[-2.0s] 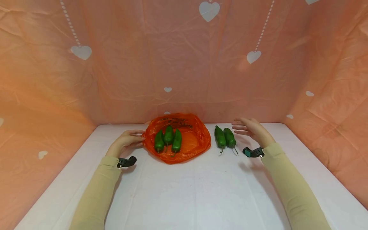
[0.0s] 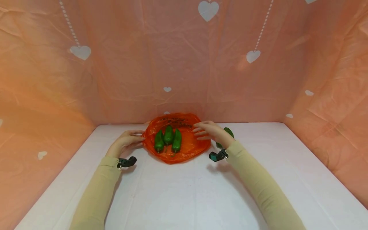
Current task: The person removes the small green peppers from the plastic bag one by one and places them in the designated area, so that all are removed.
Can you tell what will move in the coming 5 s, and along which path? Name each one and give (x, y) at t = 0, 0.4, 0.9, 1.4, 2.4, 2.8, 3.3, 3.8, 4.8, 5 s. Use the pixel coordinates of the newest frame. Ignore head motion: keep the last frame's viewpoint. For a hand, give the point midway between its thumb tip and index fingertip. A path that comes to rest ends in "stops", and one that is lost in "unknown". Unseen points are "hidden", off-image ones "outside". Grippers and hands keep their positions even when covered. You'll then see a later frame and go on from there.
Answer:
small green pepper: (177, 141) (177, 141) (177, 141) (177, 141) (177, 141) (177, 141) (178, 140) (180, 138) (181, 128) (183, 125)
right hand: (192, 126) (186, 130) (180, 135) (178, 138) (175, 140) (175, 140) (175, 140) (177, 138) (180, 126) (182, 124)

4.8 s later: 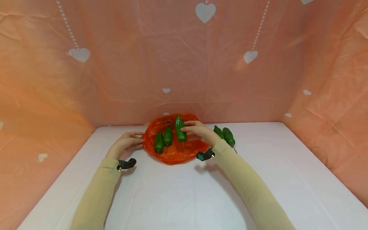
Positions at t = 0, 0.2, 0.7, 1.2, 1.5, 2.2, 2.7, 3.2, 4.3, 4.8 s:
small green pepper: (181, 129) (183, 126) (190, 123) (201, 123) (206, 123) (220, 121) (230, 121) (236, 124) (238, 132) (237, 134)
right hand: (179, 127) (181, 124) (189, 121) (200, 121) (205, 121) (219, 120) (229, 120) (236, 123) (237, 131) (236, 133)

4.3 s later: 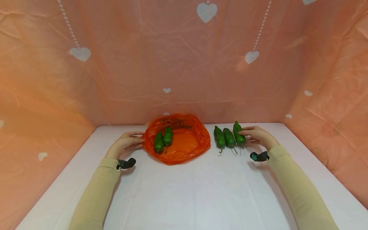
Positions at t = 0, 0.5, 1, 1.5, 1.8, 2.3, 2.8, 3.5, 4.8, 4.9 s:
right hand: (237, 132) (236, 133) (236, 134) (236, 134) (237, 134) (241, 128) (240, 121) (223, 115) (184, 124) (182, 125)

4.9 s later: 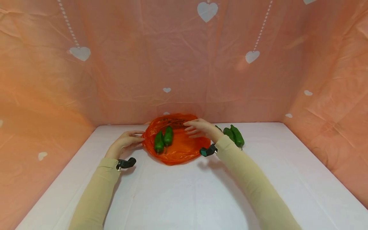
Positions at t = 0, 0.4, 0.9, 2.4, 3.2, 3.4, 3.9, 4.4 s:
right hand: (182, 124) (176, 129) (171, 133) (168, 134) (170, 133) (171, 133) stops

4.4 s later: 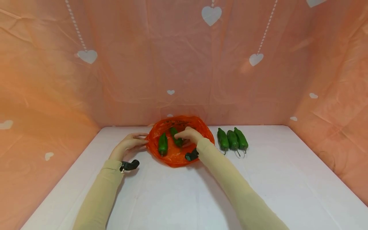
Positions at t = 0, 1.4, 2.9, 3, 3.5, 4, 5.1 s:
small green pepper: (176, 137) (178, 137) (207, 124) (209, 123) (223, 121) (236, 121) (253, 130)
right hand: (176, 135) (180, 137) (210, 126) (213, 126) (225, 125) (240, 127) (256, 136)

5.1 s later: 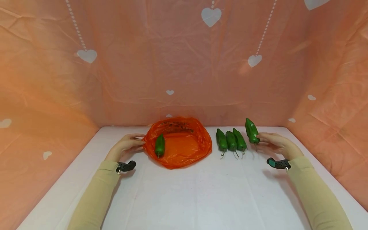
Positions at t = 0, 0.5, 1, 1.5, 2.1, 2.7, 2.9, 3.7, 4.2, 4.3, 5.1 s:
small green pepper: (252, 131) (251, 135) (251, 137) stops
right hand: (254, 137) (254, 140) (252, 142) (252, 142) (251, 143) (253, 138) (253, 134) (245, 120) (230, 116) (226, 116) (201, 117)

